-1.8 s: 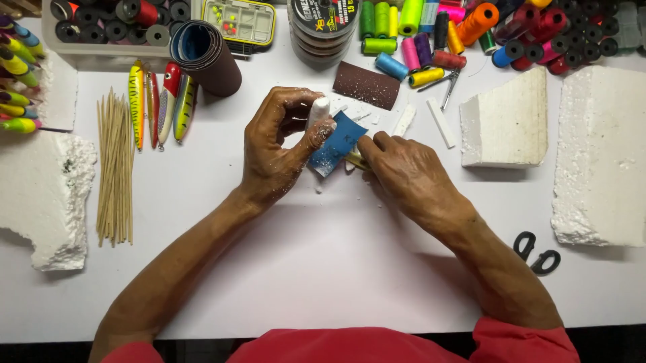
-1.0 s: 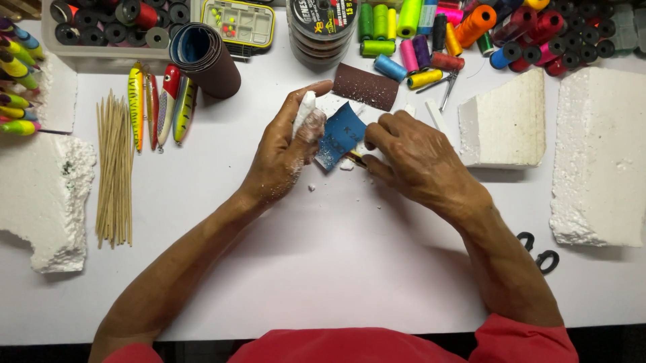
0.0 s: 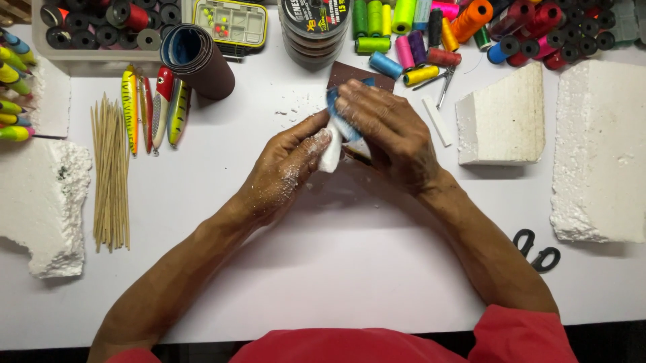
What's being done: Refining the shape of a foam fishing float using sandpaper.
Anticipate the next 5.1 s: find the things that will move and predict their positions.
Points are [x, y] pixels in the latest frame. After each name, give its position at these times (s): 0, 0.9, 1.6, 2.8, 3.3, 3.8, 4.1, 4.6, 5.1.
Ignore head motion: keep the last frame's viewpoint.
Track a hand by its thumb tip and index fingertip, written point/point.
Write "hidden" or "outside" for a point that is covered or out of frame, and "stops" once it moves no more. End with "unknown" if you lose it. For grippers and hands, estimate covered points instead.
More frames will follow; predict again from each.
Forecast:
white foam float: [331, 147] [327, 136] [330, 138] [326, 142] [326, 139] [325, 141] [326, 140] [316, 143] [322, 146]
blue-backed sandpaper piece: [345, 110] [368, 96] [351, 108] [348, 121] [356, 114] [350, 105] [351, 106] [344, 125] [350, 102]
left hand: [329, 134]/[344, 103] [324, 129]/[340, 100] [330, 132]/[346, 99] [321, 128]/[346, 100] [314, 128]/[339, 109] [316, 130]/[341, 114] [315, 129]/[336, 113] [308, 117]/[338, 106] [314, 127]/[336, 115]
right hand: [351, 124]/[334, 106] [383, 99]/[363, 88] [360, 125]/[339, 97] [345, 147]/[343, 109] [370, 122]/[352, 100] [358, 115]/[345, 93] [357, 117]/[347, 90] [356, 130]/[342, 114] [359, 114]/[343, 90]

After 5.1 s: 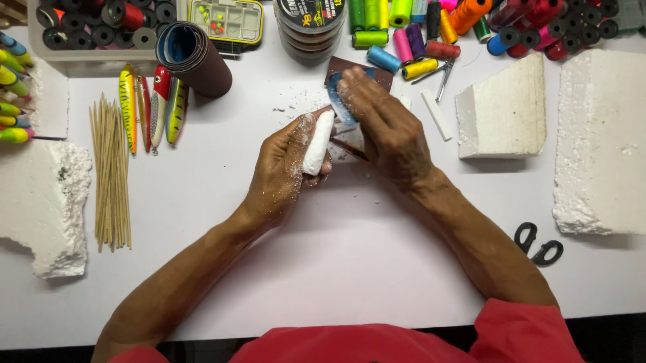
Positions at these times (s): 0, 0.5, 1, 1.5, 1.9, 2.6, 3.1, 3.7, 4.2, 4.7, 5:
white foam float: [318, 143] [314, 147] [317, 149] [319, 144] [314, 132] [319, 116] [324, 118] [367, 206] [377, 190] [319, 102] [314, 111]
blue-backed sandpaper piece: [344, 98] [330, 119] [335, 116] [346, 107] [342, 87] [345, 138] [345, 138] [345, 138] [345, 138] [340, 136] [337, 121]
left hand: [309, 124]/[332, 112] [307, 126]/[328, 113] [309, 125]/[331, 107] [307, 130]/[327, 114] [292, 111]/[324, 89] [287, 109]/[301, 93] [309, 122]/[322, 108] [328, 132]/[334, 117] [360, 197]/[372, 183] [313, 113]/[324, 82] [317, 129]/[311, 68]
right hand: [355, 110]/[338, 87] [335, 135]/[319, 110] [342, 131]/[321, 107] [353, 118]/[335, 99] [363, 110]/[348, 86] [332, 137]/[333, 108] [348, 125]/[341, 100] [347, 105]/[349, 109] [358, 105]/[368, 109] [335, 156]/[337, 120] [346, 141]/[340, 123]

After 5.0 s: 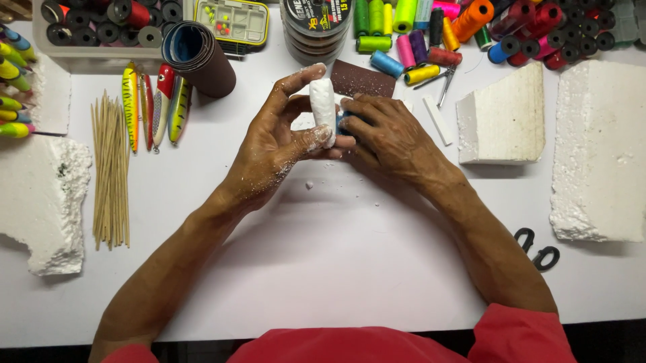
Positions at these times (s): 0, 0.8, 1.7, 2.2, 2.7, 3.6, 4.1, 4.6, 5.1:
white foam float: [323, 112] hidden [336, 127] [340, 135] [333, 141] [336, 133] [335, 131] [336, 128] [339, 138]
blue-backed sandpaper piece: [344, 123] [354, 122] [360, 108] [362, 100] [358, 119] [364, 113] [374, 80] [369, 110] [369, 90]
left hand: [325, 130]/[320, 70] [333, 148]/[342, 97] [337, 151]/[338, 102] [338, 157]/[344, 104] [336, 152]/[343, 102] [338, 157]/[343, 107] [338, 154]/[342, 98] [331, 134]/[342, 87] [329, 139]/[342, 103]
right hand: [350, 143]/[344, 125] [349, 147]/[336, 135] [363, 117]/[354, 101] [366, 110]/[348, 90] [361, 133]/[344, 114] [369, 116]/[358, 98] [386, 93]/[365, 70] [376, 118]/[361, 99] [371, 107]/[355, 83]

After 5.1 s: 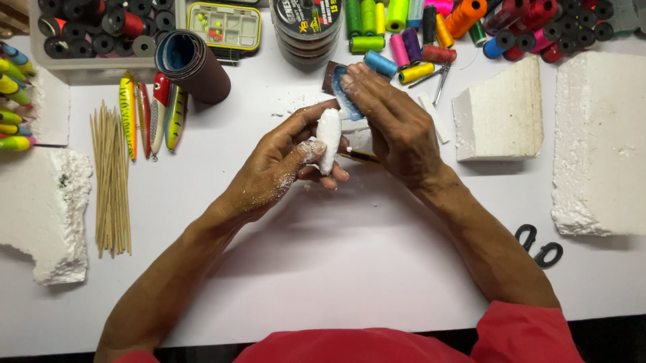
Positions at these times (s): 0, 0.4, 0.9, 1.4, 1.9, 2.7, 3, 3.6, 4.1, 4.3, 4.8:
white foam float: [328, 140] [326, 138] [326, 140] [319, 136] [319, 129] [310, 136] [324, 144] [318, 147] [319, 145] [319, 144] [319, 135]
blue-backed sandpaper piece: [348, 94] [357, 113] [343, 105] [337, 122] [342, 128] [348, 117] [349, 103] [340, 122] [347, 122] [354, 109] [346, 100]
left hand: [318, 142]/[332, 104] [316, 140]/[337, 102] [317, 143]/[329, 105] [321, 145]/[336, 106] [323, 147]/[328, 115] [310, 135]/[319, 121] [320, 141]/[342, 129] [314, 133]/[344, 122] [312, 131]/[337, 126] [309, 129]/[339, 124] [312, 131]/[329, 117]
right hand: [360, 108]/[343, 84] [366, 110]/[352, 89] [349, 109]/[339, 86] [346, 133]/[330, 112] [349, 145]/[333, 120] [369, 126]/[344, 99] [359, 111]/[347, 90] [343, 122]/[332, 110] [358, 135]/[340, 112] [360, 115]/[346, 94] [361, 105]/[344, 84]

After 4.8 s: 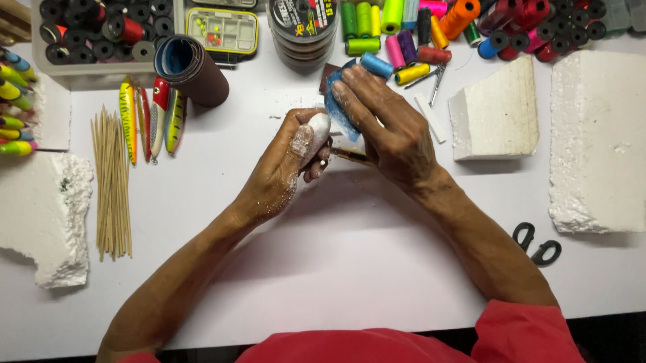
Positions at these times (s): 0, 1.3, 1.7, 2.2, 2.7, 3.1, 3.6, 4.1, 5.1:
white foam float: [316, 137] [323, 130] [319, 130] [322, 145] [310, 153] [319, 145] [320, 140] [325, 139] [316, 132]
blue-backed sandpaper piece: [342, 103] [350, 91] [346, 97] [343, 105] [328, 121] [338, 105] [341, 118] [345, 95] [332, 117]
left hand: [309, 134]/[326, 119] [314, 131]/[328, 117] [306, 133]/[322, 119] [314, 135]/[329, 111] [310, 131]/[324, 106] [311, 134]/[325, 110] [314, 132]/[327, 105] [312, 138]/[326, 113] [309, 128]/[322, 100]
right hand: [357, 107]/[339, 87] [347, 130]/[338, 109] [372, 114]/[356, 91] [361, 123]/[341, 108] [348, 147]/[321, 128] [351, 120]/[332, 106] [353, 147]/[337, 123] [357, 113]/[340, 95] [346, 138]/[328, 119]

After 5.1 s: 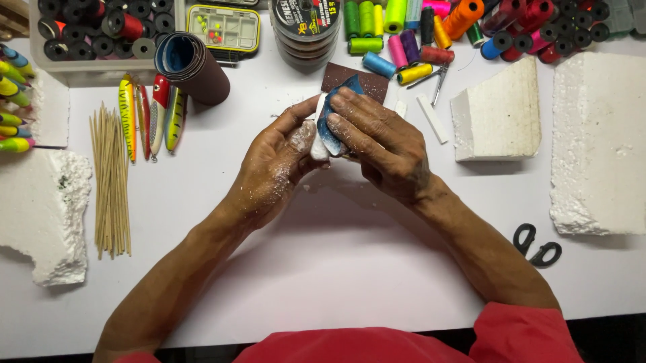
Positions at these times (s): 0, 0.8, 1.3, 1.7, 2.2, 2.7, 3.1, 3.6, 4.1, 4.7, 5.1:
white foam float: [319, 131] [328, 137] [324, 156] [327, 139] [316, 136] [313, 159] [318, 145] [311, 139] [318, 141] [310, 144] [316, 139]
blue-backed sandpaper piece: [336, 116] [350, 98] [336, 116] [346, 94] [346, 117] [335, 124] [336, 103] [330, 135] [343, 101] [328, 124] [341, 98]
left hand: [312, 127]/[325, 99] [319, 135]/[333, 110] [321, 134]/[336, 111] [319, 154]/[330, 106] [309, 127]/[323, 98] [311, 125]/[335, 108] [307, 133]/[328, 121] [309, 126]/[333, 113] [310, 134]/[328, 119] [308, 121]/[327, 99] [308, 127]/[324, 106]
right hand: [349, 137]/[332, 118] [366, 116]/[348, 96] [348, 136]/[332, 122] [362, 106]/[344, 86] [361, 139]/[344, 119] [336, 148]/[320, 136] [342, 119]/[326, 108] [336, 154]/[312, 146] [350, 118]/[330, 100] [338, 140]/[317, 128] [345, 115]/[328, 98]

